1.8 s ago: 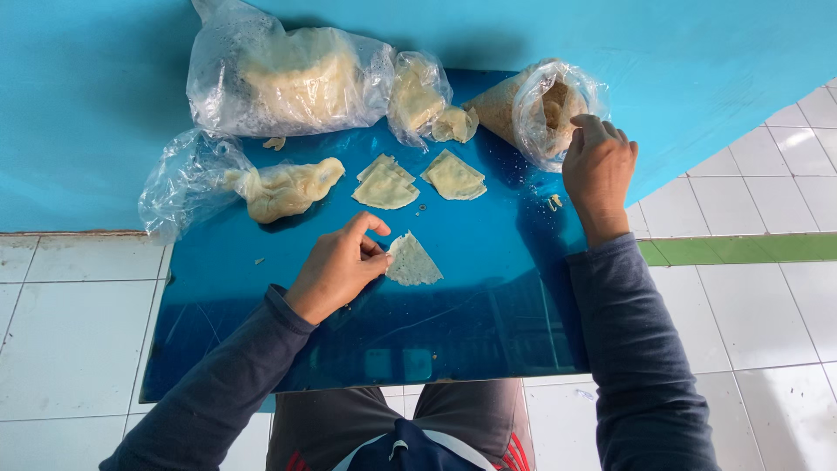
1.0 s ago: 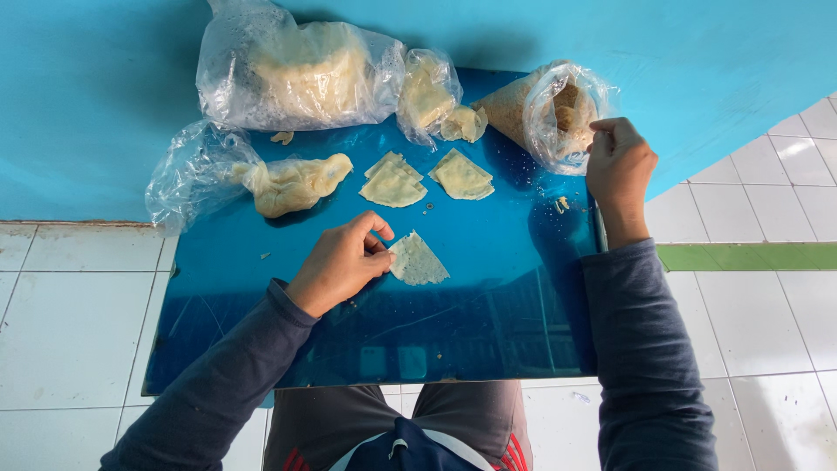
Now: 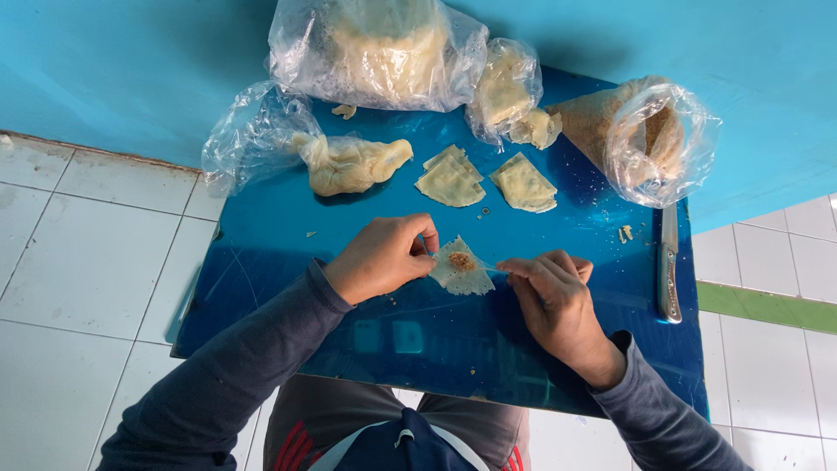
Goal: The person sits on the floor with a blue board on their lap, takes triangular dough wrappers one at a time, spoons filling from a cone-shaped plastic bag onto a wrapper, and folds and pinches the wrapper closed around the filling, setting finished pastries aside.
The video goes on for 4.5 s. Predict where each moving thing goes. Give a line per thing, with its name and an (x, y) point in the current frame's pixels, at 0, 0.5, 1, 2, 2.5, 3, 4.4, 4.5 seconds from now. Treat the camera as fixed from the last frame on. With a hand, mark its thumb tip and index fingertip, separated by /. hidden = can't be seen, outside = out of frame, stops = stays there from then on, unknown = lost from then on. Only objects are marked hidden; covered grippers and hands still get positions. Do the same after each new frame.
left hand: (432, 263)/(429, 249) (433, 250)/(427, 241) (435, 250)/(430, 241) (447, 263)/(445, 244) (451, 269)/(454, 249) (450, 274)/(455, 251) (451, 282)/(451, 271) (451, 285)/(449, 275)
right hand: (510, 280)/(502, 268) (509, 287)/(492, 272) (506, 292)/(489, 277) (583, 231)/(594, 204) (487, 291)/(483, 274) (471, 283)/(466, 265) (464, 282)/(466, 270) (466, 283)/(466, 273)

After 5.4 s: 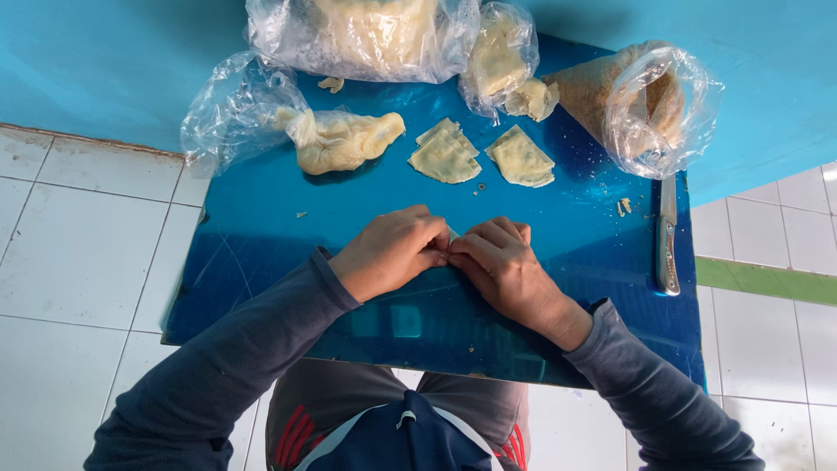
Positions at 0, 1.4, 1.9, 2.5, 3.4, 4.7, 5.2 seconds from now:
triangular dough wrapper: (450, 245) (441, 235) (441, 218) (458, 222) hidden hidden hidden
triangular dough wrapper: (445, 154) (445, 154) (445, 154) (445, 154) (445, 154) (456, 145) (454, 216)
left hand: (447, 261)/(439, 247) (435, 241)/(425, 235) (430, 228)/(424, 215) (438, 202)/(433, 186) (420, 183)/(413, 180) (423, 198)/(419, 173) (439, 210)/(440, 200)
right hand: (451, 262)/(452, 250) (458, 251)/(449, 225) (443, 242)/(441, 196) (462, 233)/(463, 214) (435, 355)/(425, 339) (478, 118)/(476, 114) (474, 247)/(463, 225)

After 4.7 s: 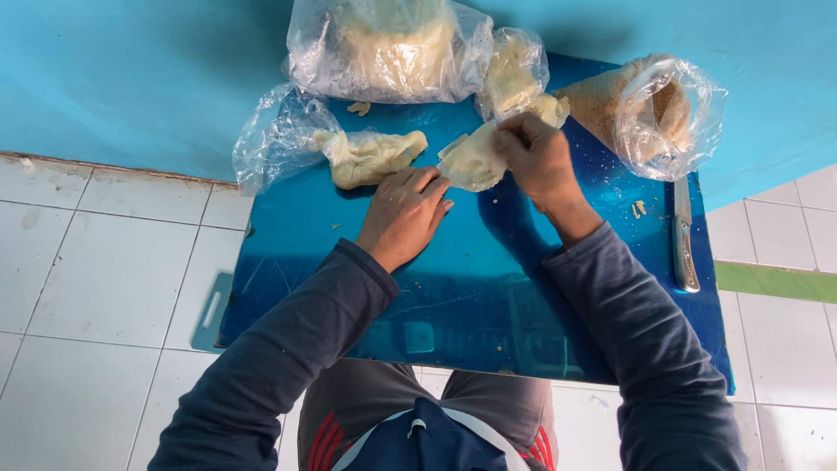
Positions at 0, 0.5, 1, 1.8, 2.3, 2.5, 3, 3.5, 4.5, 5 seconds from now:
triangular dough wrapper: (476, 157) (478, 222) (491, 238) (487, 243) stops
small clear plastic spoon: hidden hidden hidden (679, 132) (683, 125) (686, 125) (683, 131) (692, 129) (504, 238) (506, 241)
left hand: (449, 207)/(444, 184) (465, 216)/(465, 208) (474, 238)/(468, 221) (472, 235)/(465, 227) (472, 237)/(465, 231) (472, 239)/(465, 233) (471, 238)/(465, 232) (471, 238)/(464, 232) (462, 236)/(455, 228) (460, 236)/(455, 226)
right hand: (497, 132)/(495, 128) (499, 248)/(489, 228) (712, 141)/(720, 129) (697, 136)/(693, 130) (708, 133)/(704, 127) (706, 134)/(702, 128) (703, 133)/(699, 127) (722, 133)/(715, 126) (534, 251)/(527, 235) (540, 259)/(522, 239)

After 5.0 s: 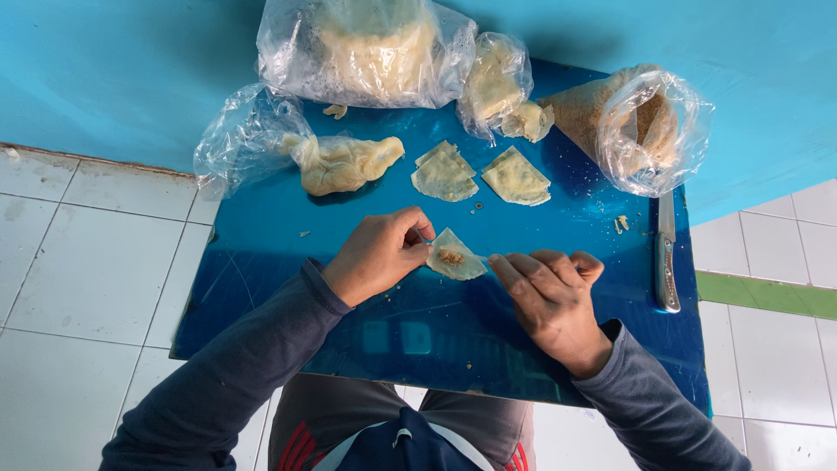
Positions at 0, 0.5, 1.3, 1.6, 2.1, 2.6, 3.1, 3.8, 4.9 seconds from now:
small clear plastic spoon: (475, 258) (552, 210) (661, 142) (680, 135) (484, 247) (473, 249) (493, 231) hidden hidden
right hand: (511, 277)/(491, 257) (713, 199)/(703, 193) (685, 154)/(678, 148) (712, 153)/(708, 144) (514, 254)/(510, 247) (503, 259)/(495, 247) (532, 242)/(527, 232) (596, 210)/(564, 174) (485, 261)/(456, 246)

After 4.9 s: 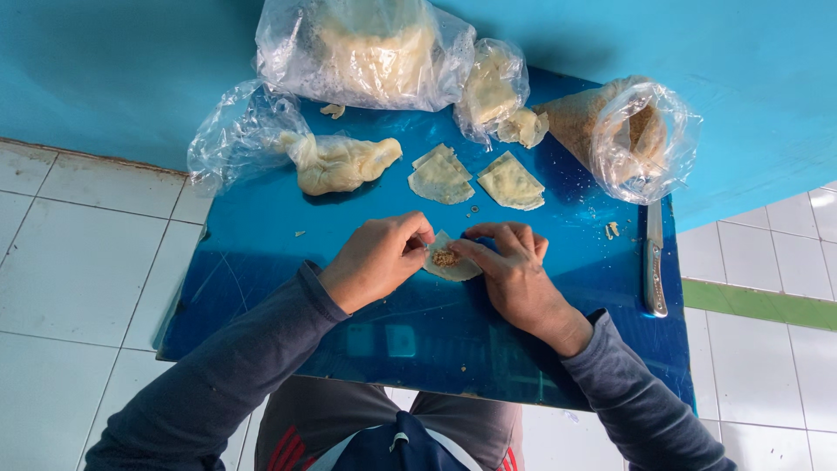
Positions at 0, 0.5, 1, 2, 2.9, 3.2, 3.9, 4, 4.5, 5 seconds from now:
left hand: (427, 254)/(425, 241) (435, 254)/(433, 241) (438, 260)/(437, 244) (433, 267)/(432, 254) (435, 267)/(441, 258) (436, 274)/(440, 258) (438, 267)/(437, 260) (434, 263)/(431, 256) (436, 256)/(429, 245) (437, 268)/(431, 259)
right hand: (482, 263)/(453, 249) (479, 269)/(477, 260) (478, 265)/(467, 253) (459, 271)/(459, 256) (454, 296)/(449, 265) (451, 277)/(449, 258) (456, 266)/(453, 256) (455, 264)/(455, 255) (447, 279)/(447, 263) (447, 272)/(446, 254)

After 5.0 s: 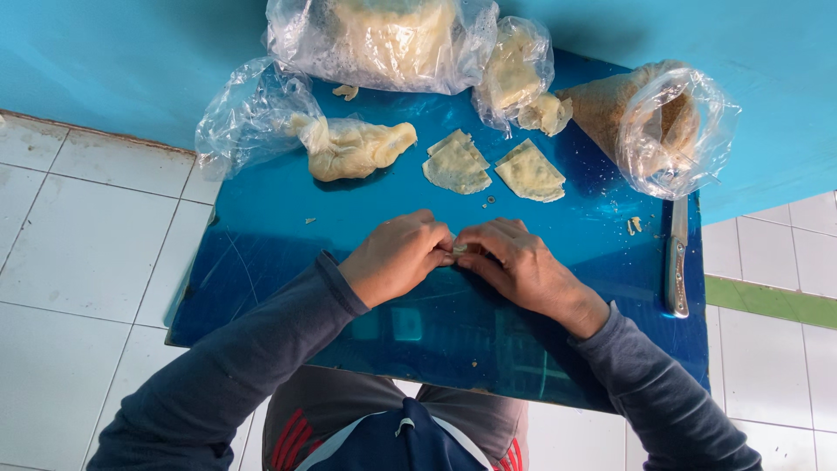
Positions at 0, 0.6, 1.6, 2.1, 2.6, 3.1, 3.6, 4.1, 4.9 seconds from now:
triangular dough wrapper: (456, 253) (456, 248) (444, 227) (452, 227) (505, 259) hidden hidden hidden hidden
left hand: (451, 261)/(445, 251) (448, 251)/(438, 243) (441, 230)/(430, 227) (445, 233)/(431, 228) (450, 219)/(439, 202) (454, 220)/(443, 213) (432, 200)/(426, 195) (414, 194)/(409, 193) (419, 199)/(430, 178)
right hand: (461, 266)/(461, 247) (454, 267)/(455, 240) (450, 250)/(448, 216) (452, 237)/(454, 214) (507, 274)/(515, 263) (404, 368)/(402, 348) (455, 468)/(437, 440) (459, 217)/(460, 199) (445, 195)/(452, 181)

